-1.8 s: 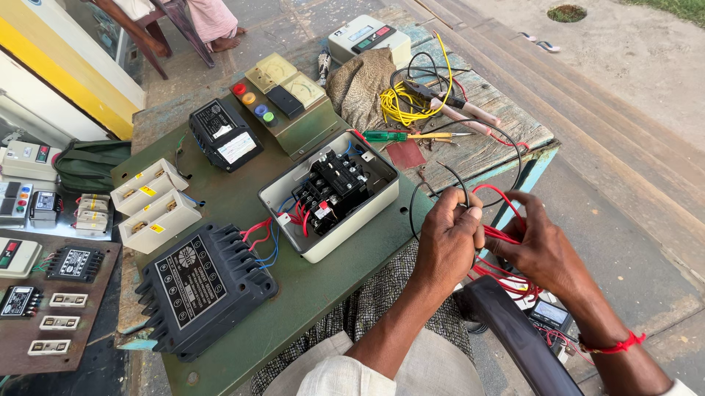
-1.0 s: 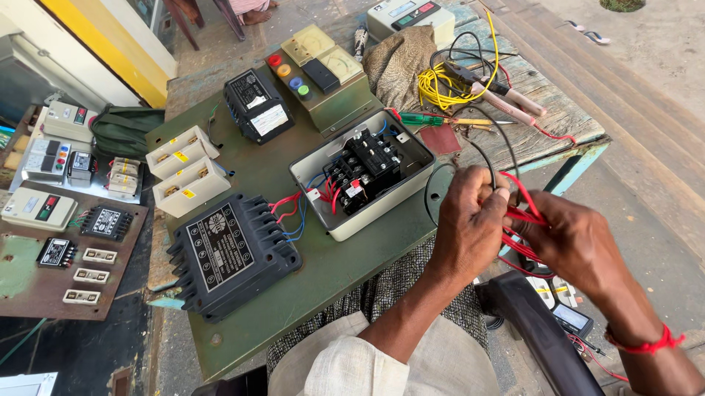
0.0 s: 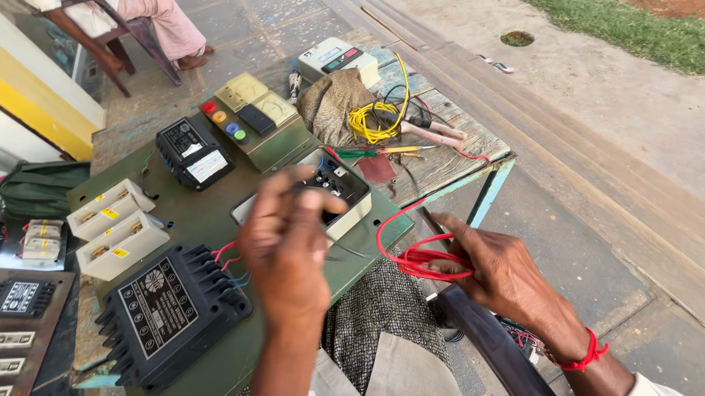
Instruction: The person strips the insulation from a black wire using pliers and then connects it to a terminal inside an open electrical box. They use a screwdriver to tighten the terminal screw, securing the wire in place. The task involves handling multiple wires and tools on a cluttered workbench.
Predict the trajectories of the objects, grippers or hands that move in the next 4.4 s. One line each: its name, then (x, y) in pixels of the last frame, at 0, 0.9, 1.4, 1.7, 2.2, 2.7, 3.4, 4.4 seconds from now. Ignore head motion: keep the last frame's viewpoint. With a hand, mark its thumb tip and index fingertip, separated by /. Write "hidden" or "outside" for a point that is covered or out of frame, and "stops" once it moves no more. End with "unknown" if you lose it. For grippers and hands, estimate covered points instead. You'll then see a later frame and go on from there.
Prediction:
black wire: (319, 204) (365, 166) (285, 135) (242, 117) (249, 136) (293, 143) (355, 124) (458, 191)
coil of red wire: (421, 251) (464, 202) (472, 191) (493, 182) (477, 195) (460, 195) (421, 181) (521, 244)
pink-handled pliers: (430, 129) (428, 133) (431, 128) (447, 126) (439, 126) (435, 144) stops
left hand: (314, 194)/(308, 172) (376, 190)/(371, 168) (294, 158)/(282, 142) (220, 134)/(200, 125) (207, 148)/(184, 136) (246, 152)/(229, 137) (324, 163)/(324, 153) (419, 204)/(416, 209)
right hand: (446, 268)/(439, 212) (445, 150)/(443, 144) (451, 141)/(447, 134) (474, 133)/(471, 127) (460, 138)/(473, 142) (419, 163)/(415, 139) (415, 126)/(409, 125) (523, 181)/(526, 181)

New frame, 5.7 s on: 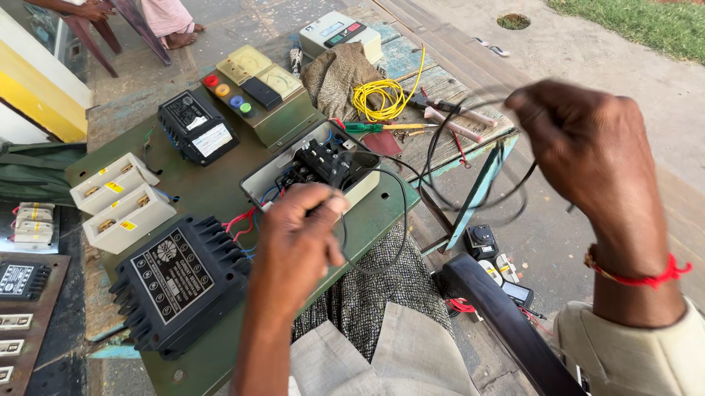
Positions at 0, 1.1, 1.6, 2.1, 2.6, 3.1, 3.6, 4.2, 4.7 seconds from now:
black wire: (424, 181) (331, 231) (350, 209) (356, 231) (346, 203) (345, 216) (423, 222) (398, 229) (414, 216)
left hand: (341, 203)/(345, 204) (190, 180)/(211, 187) (146, 193)/(168, 199) (263, 140)/(285, 150) (168, 154)/(182, 156) (103, 167)/(111, 169) (370, 144)/(384, 157) (380, 174)/(389, 159) (411, 184)/(418, 183)
right hand: (516, 98)/(514, 102) (434, 195)/(419, 182) (496, 122)/(502, 127) (402, 246)/(382, 208) (452, 197)/(443, 187) (481, 189)/(474, 179) (481, 151)/(449, 152) (390, 187)/(391, 185) (404, 177)/(392, 182)

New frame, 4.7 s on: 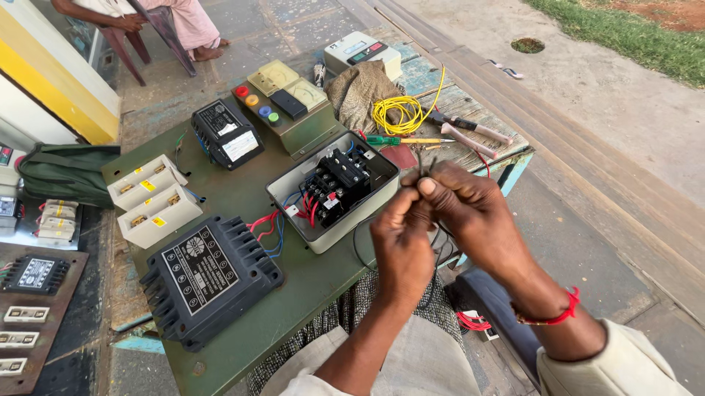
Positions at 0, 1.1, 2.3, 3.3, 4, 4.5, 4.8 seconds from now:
black wire: (432, 225) (461, 223) (440, 187) (452, 196) stops
green panel board with mounted electrical box: (267, 196) (272, 195) (307, 172) (309, 176) (305, 180) stops
left hand: (430, 194)/(437, 192) (397, 215)/(385, 190) (397, 237)/(396, 229) (403, 235)/(398, 230) stops
right hand: (424, 186)/(411, 191) (461, 170)/(460, 186) (425, 232)/(407, 234) (408, 249)/(394, 243) (407, 248)/(391, 239) (406, 244)/(388, 233) (401, 238)/(386, 226)

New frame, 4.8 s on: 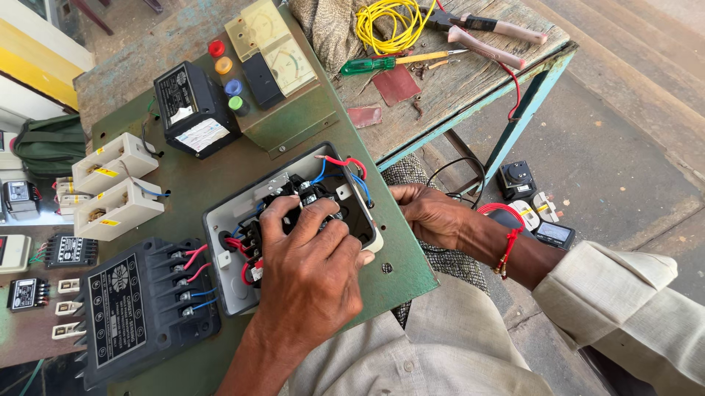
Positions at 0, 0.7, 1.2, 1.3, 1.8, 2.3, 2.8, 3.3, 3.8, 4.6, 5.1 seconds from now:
black wire: (452, 167) (446, 185) (449, 182) (452, 182) (444, 184) (434, 186) (419, 206) (405, 200) (404, 202) (404, 206) (410, 214)
left hand: (367, 253)/(356, 251) (365, 248)/(355, 245) (373, 187)/(383, 174) (370, 184)/(370, 170) (380, 171)/(379, 151) (356, 114)/(353, 121) (345, 152)/(354, 141) (331, 170)/(326, 158) (324, 187)/(329, 171) (321, 191)/(328, 188) (322, 192)/(322, 184)
right hand: (384, 223)/(365, 209) (378, 196)/(360, 189) (394, 168)/(361, 182) (394, 170)/(363, 183) (382, 185)/(368, 181) (376, 193)/(380, 160) (405, 151)/(384, 141) (387, 164)/(381, 159) (374, 161)/(365, 161) (375, 164)/(369, 171) (360, 169)/(373, 184)

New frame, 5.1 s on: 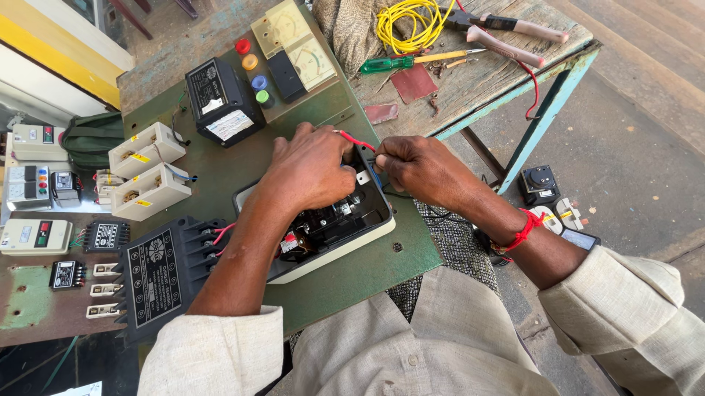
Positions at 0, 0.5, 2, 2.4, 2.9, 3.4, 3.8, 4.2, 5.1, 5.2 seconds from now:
black wire: (424, 205) (425, 207) (435, 211) (441, 160) (455, 161) (419, 190) (455, 148) stops
left hand: (340, 180)/(340, 173) (346, 165)/(348, 155) (354, 176)/(350, 165) (348, 172)/(342, 160) (349, 172)/(345, 147) (342, 172)/(335, 144) (321, 181)/(316, 143) (305, 177)/(302, 150) (294, 161)/(291, 155) (293, 164)/(289, 154)
right hand: (377, 159)/(389, 174) (374, 161)/(386, 169) (379, 161)/(384, 164) (376, 161)/(383, 165) (372, 166)/(384, 164) (399, 146)/(391, 148) (385, 176)/(396, 146) (384, 190)/(377, 150) (388, 185)/(378, 156) (386, 181)/(378, 159)

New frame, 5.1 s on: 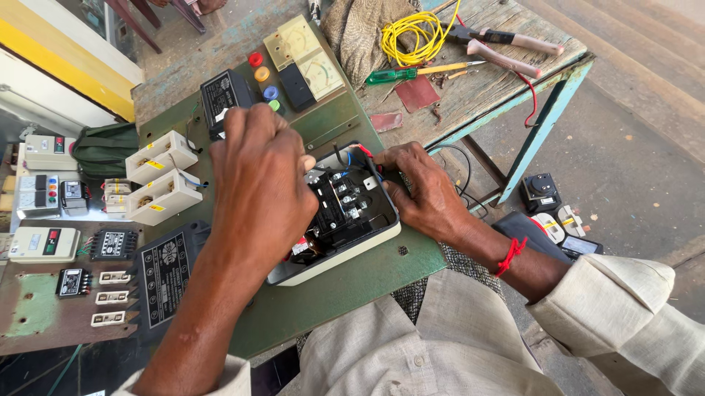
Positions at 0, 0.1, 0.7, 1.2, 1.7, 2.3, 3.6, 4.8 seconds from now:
black wire: (452, 152) (454, 153) (459, 152) (465, 162) (450, 164) (450, 167) (446, 171) (440, 173)
pink-handled pliers: (498, 45) (498, 45) (498, 45) (498, 45) (481, 39) (551, 26) (502, 192) (489, 198)
left hand: (300, 164)/(297, 159) (299, 168)/(296, 158) (377, 165)/(371, 124) (436, 219)/(440, 189) (403, 205)/(418, 179) (415, 191)/(425, 167) (424, 191)/(430, 183) (426, 189)/(428, 186)
right hand: (388, 189)/(379, 161) (387, 186)/(379, 164) (383, 194)/(376, 167) (483, 69)/(490, 40) (482, 65)/(522, 56) (530, 93)/(531, 76) (573, 208)/(575, 169) (567, 223)/(548, 163)

